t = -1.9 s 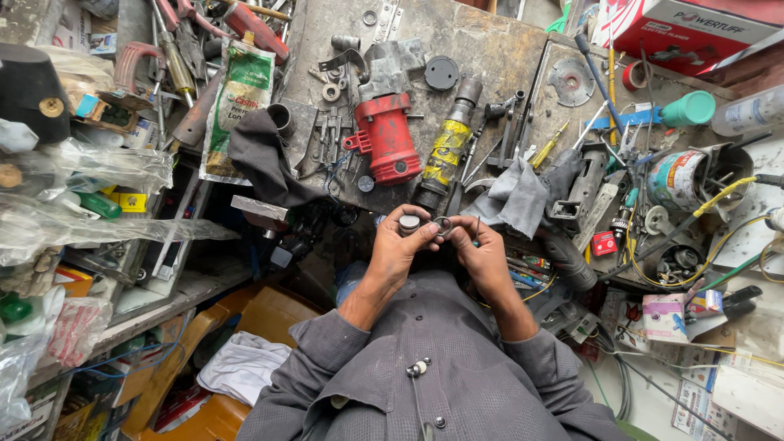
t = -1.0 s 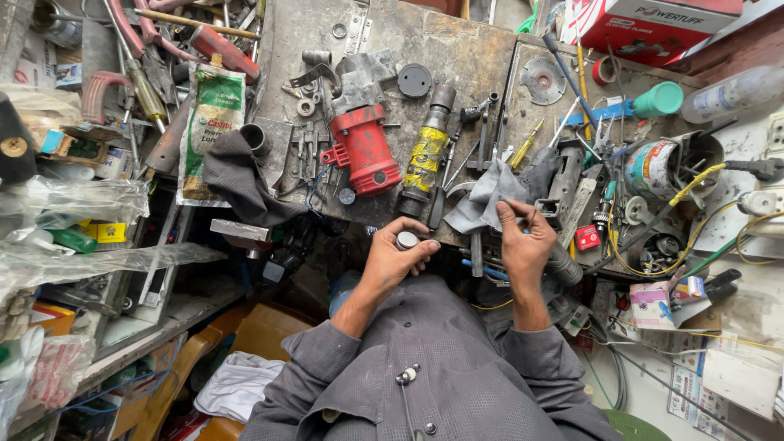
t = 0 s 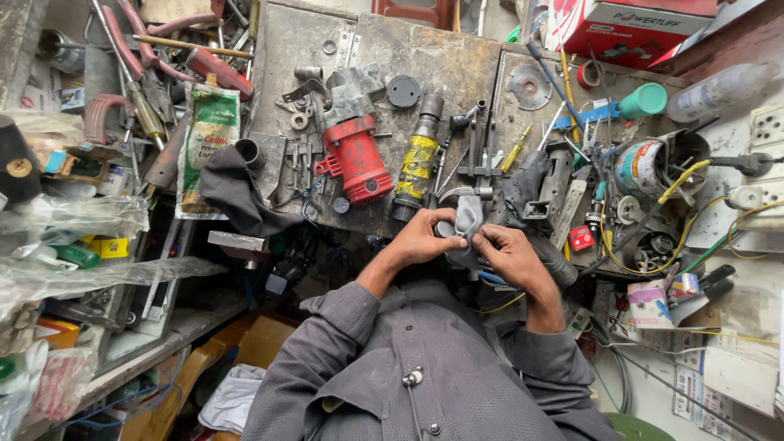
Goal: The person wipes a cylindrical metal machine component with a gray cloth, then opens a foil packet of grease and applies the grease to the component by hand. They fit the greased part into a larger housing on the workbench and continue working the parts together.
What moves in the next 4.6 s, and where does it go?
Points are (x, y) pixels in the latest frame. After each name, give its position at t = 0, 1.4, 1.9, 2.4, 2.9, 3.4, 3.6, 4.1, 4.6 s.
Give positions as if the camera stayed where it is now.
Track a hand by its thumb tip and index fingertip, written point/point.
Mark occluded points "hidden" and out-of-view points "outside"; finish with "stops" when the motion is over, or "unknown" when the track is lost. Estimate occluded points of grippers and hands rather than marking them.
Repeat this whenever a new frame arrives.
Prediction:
grooved metal cylinder piston: (445, 229) (419, 232) (416, 248) (413, 240) (415, 239) (409, 240) (405, 233) (406, 239) (347, 257)
light gray cloth: (467, 224) (440, 238) (431, 245) (438, 243) (439, 245) (432, 236) (427, 241) (429, 241) (371, 252)
dark rubber O-ring: hidden hidden hidden hidden hidden hidden hidden (449, 219) (465, 214)
left hand: (465, 244)/(465, 235) (439, 243)/(445, 233) (427, 257)/(432, 243) (434, 249)/(439, 240) (436, 246)/(440, 238) (429, 246)/(431, 239) (429, 238)/(425, 239) (427, 240)/(429, 237) (370, 252)/(373, 248)
right hand: (474, 239)/(476, 246) (465, 229)/(454, 236) (446, 258)/(452, 254) (449, 246)/(449, 249) (460, 233)/(453, 235) (449, 235)/(446, 238) (447, 231)/(440, 233) (461, 216)/(451, 221) (474, 219)/(467, 218)

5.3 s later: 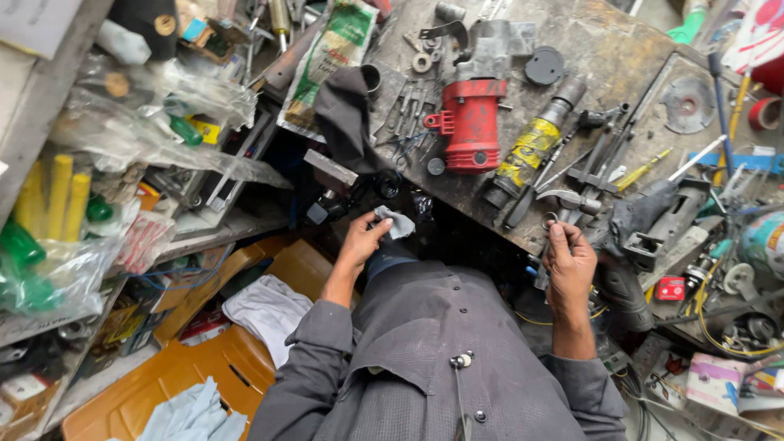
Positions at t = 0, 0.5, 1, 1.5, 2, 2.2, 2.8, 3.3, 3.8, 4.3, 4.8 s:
light gray cloth: (396, 223) (373, 242) (283, 235) (435, 245) (457, 245) (466, 239) (452, 231) (442, 218) (428, 215) (413, 222) (402, 216)
dark rubber O-ring: (551, 220) (539, 217) (542, 217) (489, 232) (512, 234) (519, 231) hidden hidden hidden (537, 221) (537, 221)
left hand: (392, 222)/(394, 219) (378, 234)/(373, 225) (277, 213)/(271, 219) (428, 242)/(435, 231) (463, 228)/(469, 229) (462, 228)/(471, 227) (456, 213)/(469, 217) (448, 215)/(454, 218) (433, 199)/(437, 211) (416, 199)/(420, 218) (400, 192)/(414, 200)
right hand: (557, 228)/(550, 226) (546, 223)/(542, 223) (549, 225)/(546, 223) (501, 238)/(496, 238) (522, 237)/(509, 240) (533, 237)/(519, 239) (472, 239)/(481, 220) (472, 234)/(478, 226) (533, 231)/(539, 230) (467, 203)/(477, 194) (434, 188)/(444, 168)

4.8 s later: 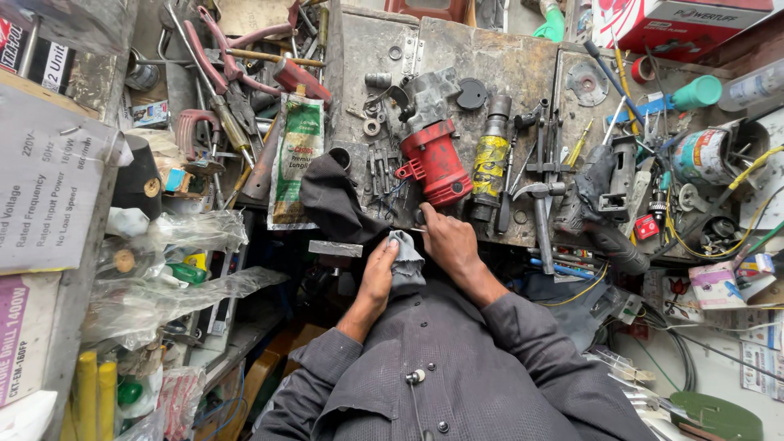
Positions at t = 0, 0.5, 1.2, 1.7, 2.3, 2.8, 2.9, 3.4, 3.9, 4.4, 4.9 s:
light gray cloth: (405, 261) (431, 244) (427, 238) (433, 240) (435, 232) (434, 230) (434, 227) (441, 217) (438, 219) (435, 211) (440, 208)
small blue screwdriver: (418, 230) (436, 237) (463, 247) (455, 234) (450, 240) (454, 234) (454, 231) (455, 228) (457, 224) hidden hidden
left hand: (394, 241)/(409, 242) (430, 237)/(439, 221) (405, 202)/(429, 213) (413, 207)/(439, 215) (424, 209)/(445, 213) (429, 207)/(446, 215) (433, 207)/(446, 216) (430, 201)/(444, 208) (441, 205)/(443, 212) (448, 210)/(442, 207) (459, 213)/(447, 206)
right hand: (421, 225)/(423, 204) (434, 250)/(444, 222) (452, 248)/(461, 238) (462, 249)/(461, 232) (459, 252)/(455, 239) (466, 250)/(462, 235) (467, 248)/(462, 232) (462, 238)/(460, 219) (472, 241)/(461, 223) (462, 234)/(457, 213) (468, 229)/(466, 209)

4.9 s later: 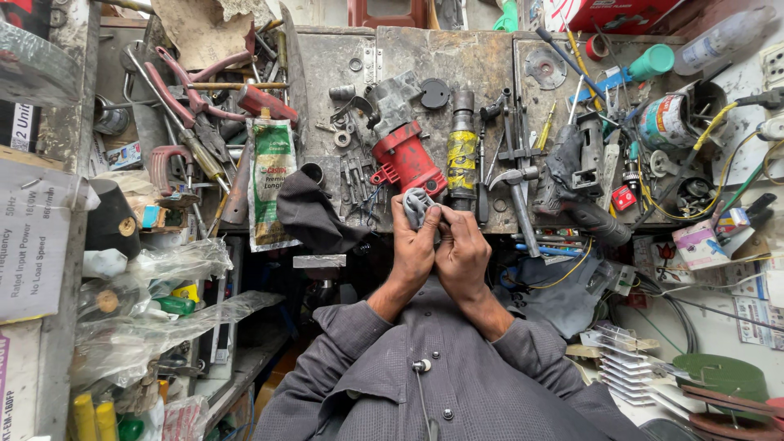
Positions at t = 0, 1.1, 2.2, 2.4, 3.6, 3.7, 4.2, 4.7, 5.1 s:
light gray cloth: (416, 207) (425, 213) (430, 237) (434, 243) (405, 255) (397, 256) (372, 257) (385, 256) (376, 252)
thin dark O-ring: hidden hidden hidden hidden (432, 225) (440, 218) (443, 243) hidden hidden
small blue screwdriver: hidden hidden hidden hidden (442, 213) (452, 209) (461, 239) (475, 249) (406, 216)
left hand: (434, 209)/(422, 204) (444, 222)/(431, 211) (439, 253)/(441, 238) (438, 264)/(445, 245) (394, 244)/(417, 216) (383, 242)/(407, 216) (343, 235)/(378, 222) (379, 238)/(380, 233) (354, 226)/(379, 233)
right hand: (444, 223)/(439, 204) (455, 226)/(450, 212) (455, 248)/(450, 235) (461, 249)/(452, 236) (442, 220)/(447, 220) (448, 215)/(451, 218) (451, 238)/(454, 238) (462, 250)/(466, 242) (420, 233)/(412, 212)

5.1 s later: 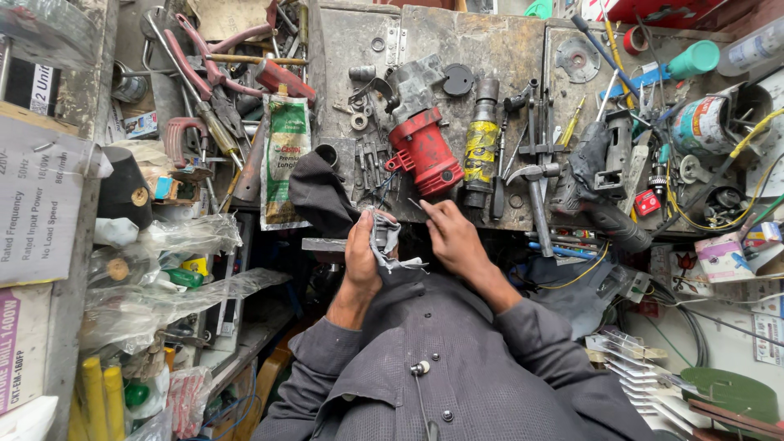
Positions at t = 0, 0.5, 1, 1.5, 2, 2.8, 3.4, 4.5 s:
grooved metal cylinder piston: hidden hidden (385, 228) (432, 238) hidden hidden hidden (442, 229)
light gray cloth: (386, 240) (395, 241) (392, 242) (413, 229) (443, 232) (307, 166) (319, 180) (319, 180)
dark rubber O-ring: (516, 201) (516, 201) (516, 201) (516, 201) (516, 201) (516, 201) hidden (463, 232)
small blue screwdriver: (419, 206) (402, 196) (414, 200) stops
left hand: (366, 212)/(390, 220) (388, 219)/(388, 211) (369, 207)/(394, 218) (428, 224)/(419, 223) (457, 229)/(441, 231) (332, 149)/(303, 150) (363, 189)/(326, 164) (449, 235)/(445, 221)
right hand: (432, 224)/(426, 202) (413, 221)/(405, 201) (426, 230)/(419, 210) (428, 246)/(431, 225) (454, 236)/(440, 235) (531, 209)/(522, 218) (509, 206)/(513, 206) (478, 233)/(470, 234)

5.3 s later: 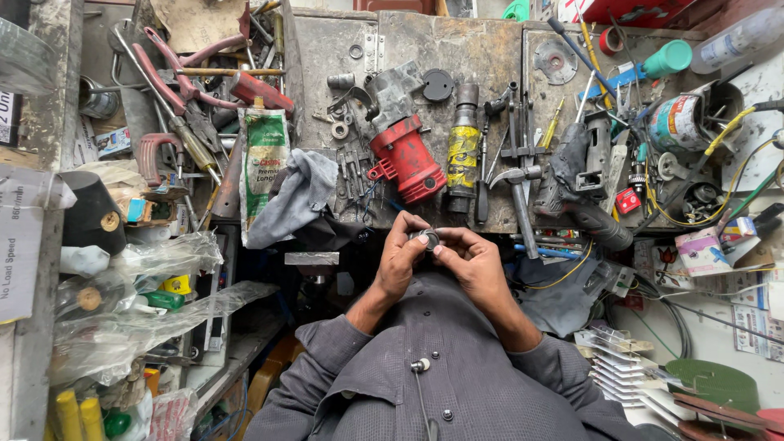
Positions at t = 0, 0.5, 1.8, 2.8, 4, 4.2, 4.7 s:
grooved metal cylinder piston: (426, 239) (421, 255) (452, 255) hidden hidden (393, 248) hidden
light gray cloth: (298, 196) (298, 196) (298, 196) (383, 233) (379, 247) (372, 246) (373, 244)
left hand: (423, 238)/(424, 231) (420, 241)/(418, 247) (411, 235)/(406, 251) (395, 244)/(388, 217) (365, 234)/(358, 245) (356, 224)/(357, 242) (355, 230)/(352, 242)
right hand: (437, 248)/(433, 234) (429, 263)/(426, 252) (464, 270)/(482, 228) (415, 230)/(409, 212) (390, 258)/(405, 233) (384, 262)/(403, 245) (387, 252)/(398, 233)

